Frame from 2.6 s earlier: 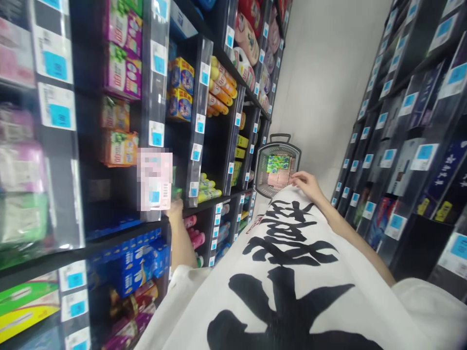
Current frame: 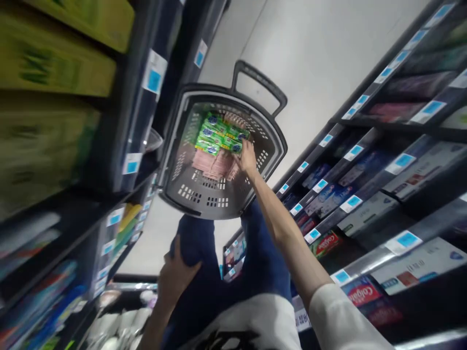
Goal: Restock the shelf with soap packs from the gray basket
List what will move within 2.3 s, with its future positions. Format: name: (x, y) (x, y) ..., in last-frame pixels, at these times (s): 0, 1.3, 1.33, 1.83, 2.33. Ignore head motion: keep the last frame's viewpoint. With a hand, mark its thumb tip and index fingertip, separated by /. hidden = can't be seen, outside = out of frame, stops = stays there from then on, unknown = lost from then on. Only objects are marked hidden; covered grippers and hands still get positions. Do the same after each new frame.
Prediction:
green soap pack: (233, 144) (230, 184) (230, 186) (228, 226) (224, 246)
left hand: (200, 259)/(176, 237) (223, 225)/(211, 203) (226, 222)/(213, 199) (218, 234)/(220, 219) (221, 270)/(205, 238)
right hand: (232, 152)/(241, 138) (235, 202)/(232, 192) (235, 208)/(232, 195) (243, 233)/(245, 191) (229, 226)/(226, 228)

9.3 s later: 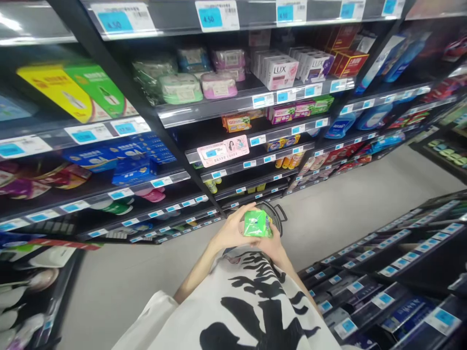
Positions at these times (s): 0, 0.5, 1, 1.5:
green soap pack: (257, 224) (255, 212) (253, 222) (296, 203)
left hand: (259, 240)/(256, 202) (238, 221)/(239, 194) (238, 221)/(236, 197) (298, 211)/(281, 203)
right hand: (265, 220)/(251, 223) (254, 223)/(264, 207) (262, 234)/(265, 226) (301, 200)/(296, 196)

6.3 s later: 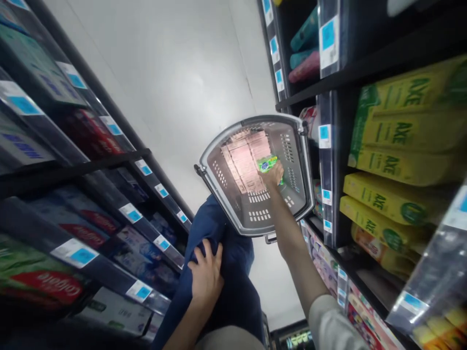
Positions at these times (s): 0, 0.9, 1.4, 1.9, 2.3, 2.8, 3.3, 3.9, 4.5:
green soap pack: (267, 164) (256, 215) hidden hidden hidden hidden hidden hidden hidden
left hand: (213, 271)/(220, 245) (219, 285)/(220, 259) outside unknown
right hand: (260, 173)/(277, 163) (247, 209)/(262, 194) outside unknown

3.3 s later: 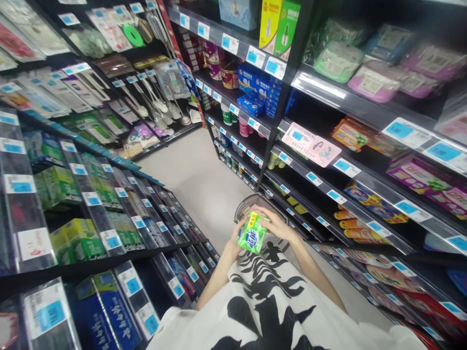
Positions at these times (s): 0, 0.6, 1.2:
green soap pack: (252, 232) (259, 228) (269, 227)
left hand: (247, 213)/(259, 219) (250, 216)/(260, 227) (266, 218)/(267, 222)
right hand: (258, 219)/(252, 209) (266, 215)/(263, 218) (270, 227)/(275, 217)

